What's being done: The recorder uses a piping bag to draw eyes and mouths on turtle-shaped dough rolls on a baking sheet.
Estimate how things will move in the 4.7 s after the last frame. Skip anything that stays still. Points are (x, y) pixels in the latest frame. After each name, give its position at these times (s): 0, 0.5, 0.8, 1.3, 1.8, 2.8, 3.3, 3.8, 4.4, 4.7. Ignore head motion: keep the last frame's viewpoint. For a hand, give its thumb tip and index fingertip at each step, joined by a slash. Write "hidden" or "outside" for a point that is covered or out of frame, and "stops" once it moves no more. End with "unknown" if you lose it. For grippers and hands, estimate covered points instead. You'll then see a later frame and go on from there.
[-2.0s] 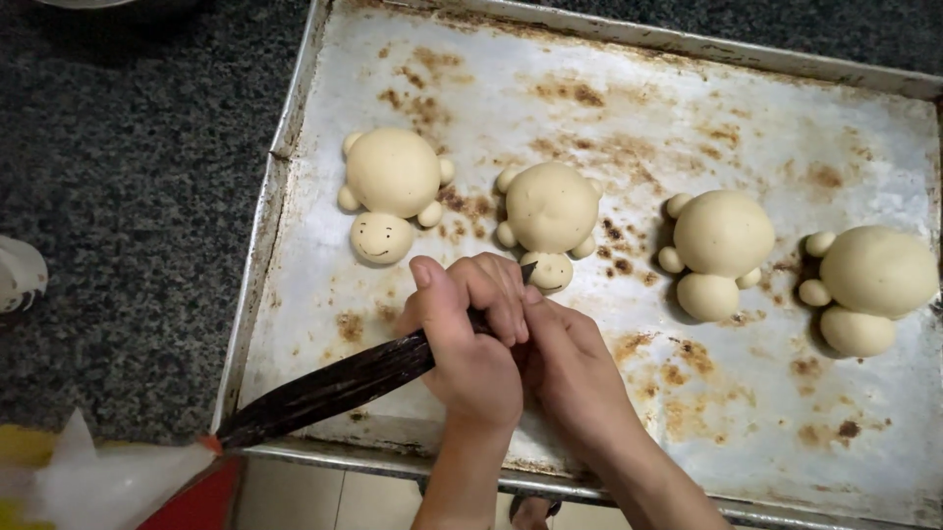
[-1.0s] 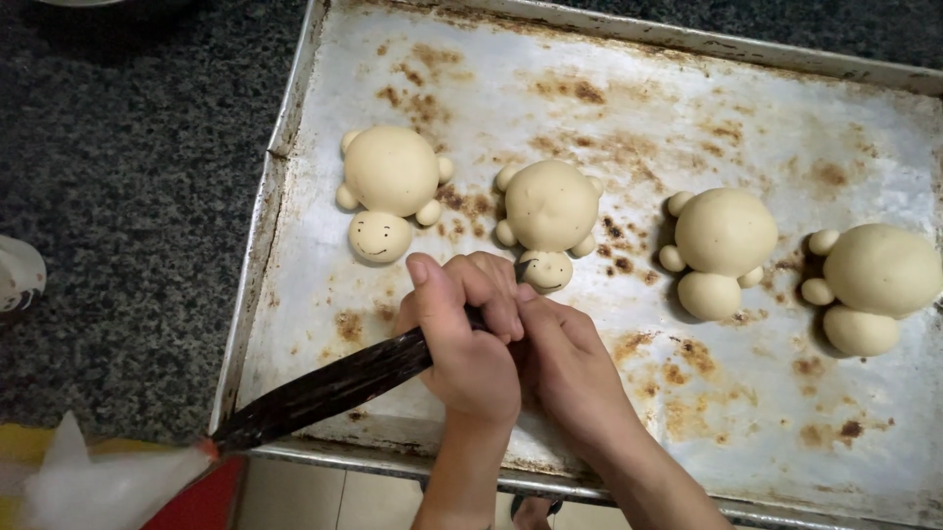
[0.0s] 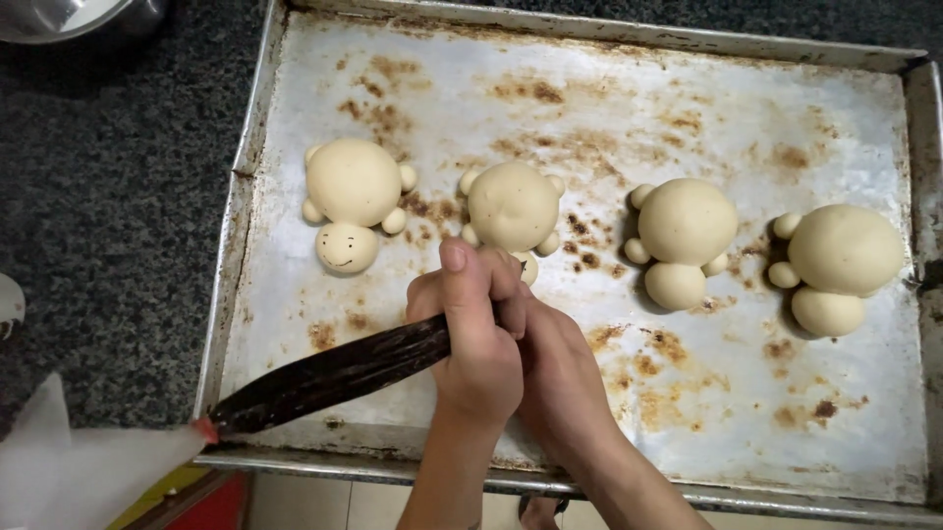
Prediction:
piping bag of dark chocolate: (368, 364) (369, 350) (366, 349) (349, 381) outside outside (619, 505) (604, 482) (606, 472) (606, 471)
left hand: (455, 254)/(505, 325) (453, 244)/(510, 316) (445, 243)/(503, 319) (420, 272)/(489, 337) (347, 457)/outside (748, 494)/(834, 529) (671, 401)/(754, 445) (690, 383)/(745, 429) (688, 372)/(737, 421) (691, 367)/(735, 421)
right hand: (520, 310)/(502, 344) (521, 303)/(494, 337) (517, 306)/(499, 339) (514, 314)/(489, 356) (538, 406)/(503, 423) (726, 396)/(691, 435) (709, 347)/(704, 398) (695, 354)/(680, 394) stops

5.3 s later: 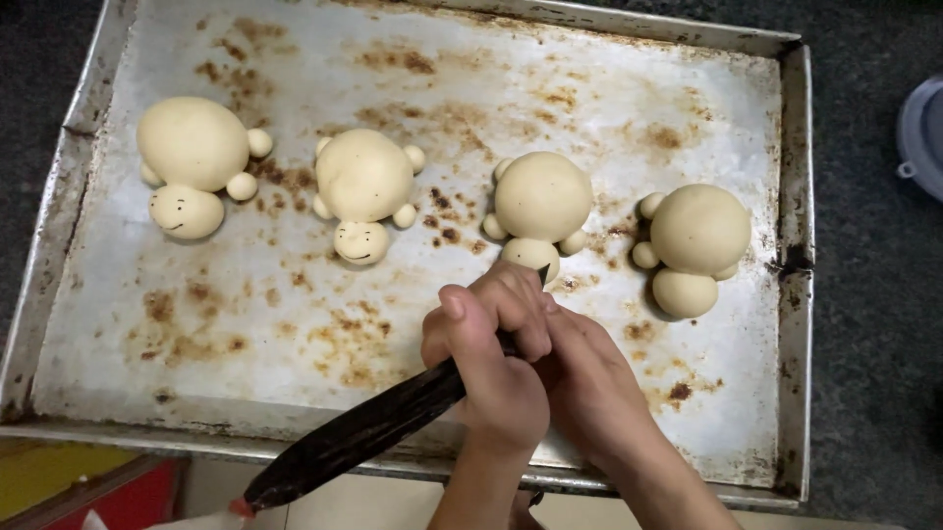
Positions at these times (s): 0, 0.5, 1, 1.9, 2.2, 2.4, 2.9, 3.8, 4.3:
piping bag of dark chocolate: (398, 411) (402, 407) (399, 405) (353, 424) (367, 411) (374, 404) (384, 397) (362, 415) (354, 419)
left hand: (453, 295)/(521, 357) (458, 291)/(524, 352) (451, 289)/(517, 353) (403, 322)/(488, 383) (415, 306)/(494, 372) (425, 298)/(498, 363) (436, 290)/(503, 358) (411, 301)/(475, 364) (392, 307)/(476, 363)
right hand: (554, 311)/(516, 337) (544, 312)/(513, 345) (544, 305)/(504, 340) (530, 321)/(492, 357) (535, 322)/(507, 359) (537, 317)/(505, 350) (542, 318)/(515, 351) (526, 313)/(503, 364) (516, 307)/(499, 369)

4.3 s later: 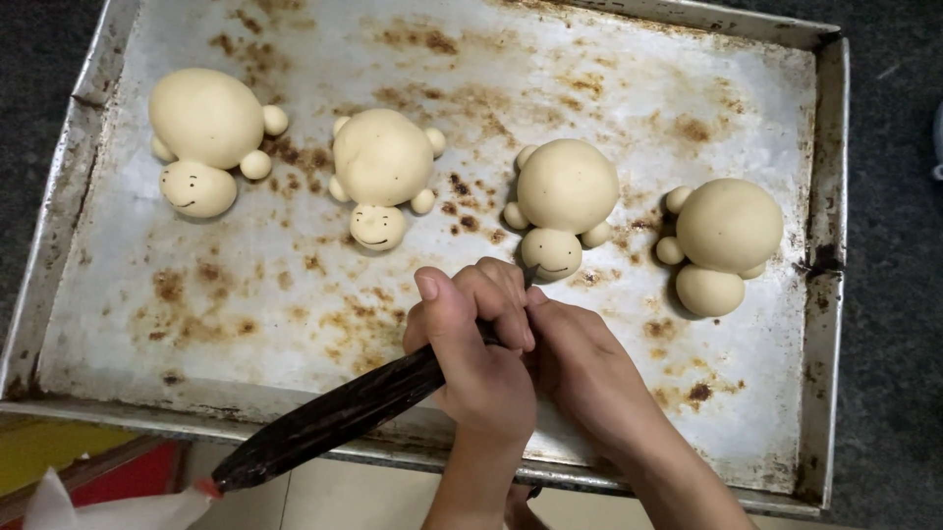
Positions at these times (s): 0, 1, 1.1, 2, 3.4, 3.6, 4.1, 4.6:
piping bag of dark chocolate: (376, 397) (367, 352) (372, 349) (371, 343) (403, 377) (402, 376) (386, 381) (512, 458)
left hand: (425, 282)/(506, 344) (418, 239)/(500, 313) (423, 238)/(504, 311) (429, 234)/(495, 300) (493, 246)/(540, 320) (491, 248)/(542, 326) (470, 259)/(534, 327) (607, 361)/(691, 444)
right hand: (539, 293)/(519, 354) (541, 279)/(496, 310) (542, 279)/(501, 305) (538, 275)/(509, 321) (563, 290)/(518, 306) (560, 291)/(516, 305) (558, 284)/(518, 301) (679, 352)/(636, 401)

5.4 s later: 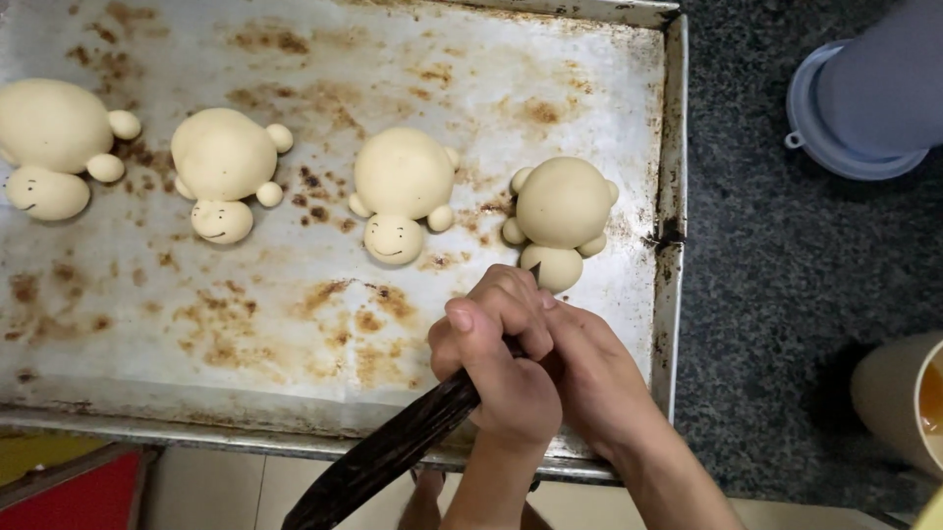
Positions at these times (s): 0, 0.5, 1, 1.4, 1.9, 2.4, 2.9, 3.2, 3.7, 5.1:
piping bag of dark chocolate: (413, 433) (412, 428) (414, 423) (416, 434) (428, 418) (431, 415) (395, 428) (390, 403) (395, 404) (387, 406)
left hand: (458, 310)/(528, 359) (458, 301)/(519, 350) (465, 295)/(524, 352) (477, 309)/(544, 371) (490, 294)/(546, 359) (493, 292)/(547, 358) (468, 308)/(534, 374) (444, 300)/(515, 372) (449, 304)/(517, 376) (445, 302)/(498, 368)
right hand: (547, 310)/(505, 325) (547, 300)/(513, 339) (551, 299)/(512, 335) (572, 311)/(527, 318) (569, 308)/(528, 331) (566, 310)/(523, 328) (565, 312)/(537, 350) (546, 326)/(519, 365) (552, 323)/(522, 365) (541, 324)/(514, 371)

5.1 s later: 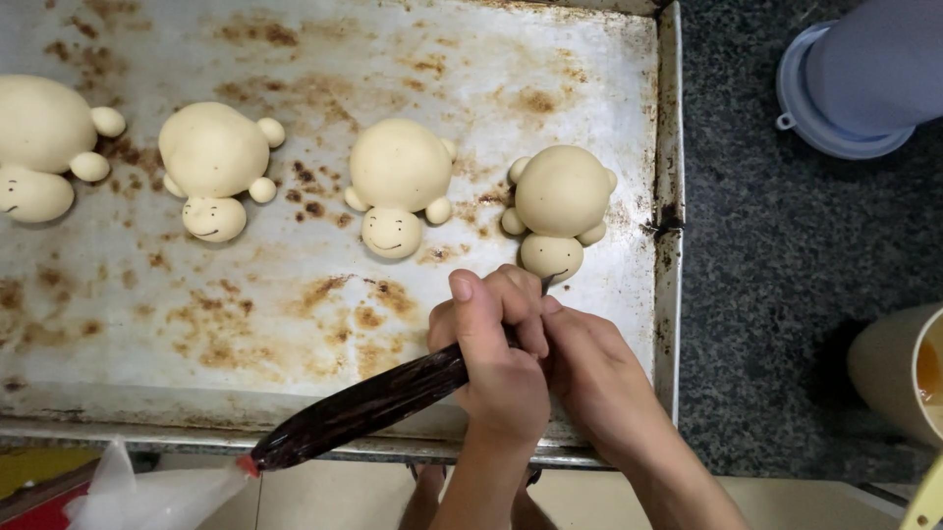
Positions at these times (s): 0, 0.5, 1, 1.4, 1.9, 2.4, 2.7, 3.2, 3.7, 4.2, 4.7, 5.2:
piping bag of dark chocolate: (402, 390) (396, 393) (393, 399) (381, 398) (382, 353) (382, 350) (383, 353) (375, 363) (412, 370) (417, 362) (417, 361) (374, 408)
left hand: (462, 280)/(516, 347) (445, 283)/(500, 343) (437, 285)/(505, 350) (429, 284)/(510, 345) (425, 240)/(502, 304) (433, 236)/(503, 305) (433, 239)/(499, 303) (425, 243)/(492, 307) (492, 243)/(545, 314) (509, 235)/(553, 311) (503, 232)/(552, 305) (426, 293)/(514, 345)
right hand: (552, 307)/(526, 354) (544, 313)/(517, 352) (539, 306)/(516, 352) (543, 310)/(512, 344) (541, 283)/(500, 304) (538, 276)/(508, 319) (535, 277)/(503, 318) (539, 281)/(503, 321) (558, 286)/(534, 328) (560, 278)/(507, 316) (556, 280)/(502, 301) (557, 313)/(526, 344)

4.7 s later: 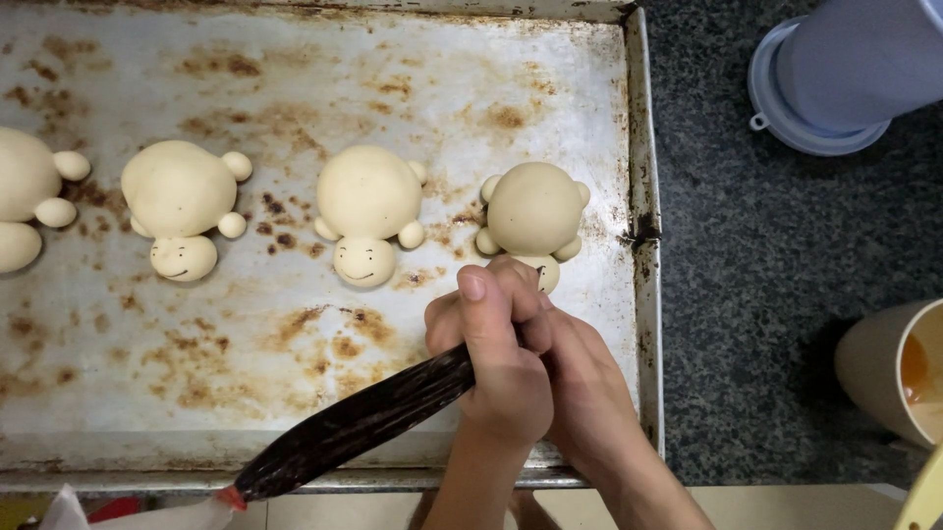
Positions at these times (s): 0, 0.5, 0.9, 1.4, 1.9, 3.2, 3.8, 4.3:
piping bag of dark chocolate: (396, 405) (340, 485) hidden hidden hidden outside hidden hidden
left hand: (473, 277)/(530, 345) (391, 354)/(487, 402) unknown
right hand: (539, 306)/(485, 328) (541, 338)/(512, 372) (480, 386)/(458, 381) unknown

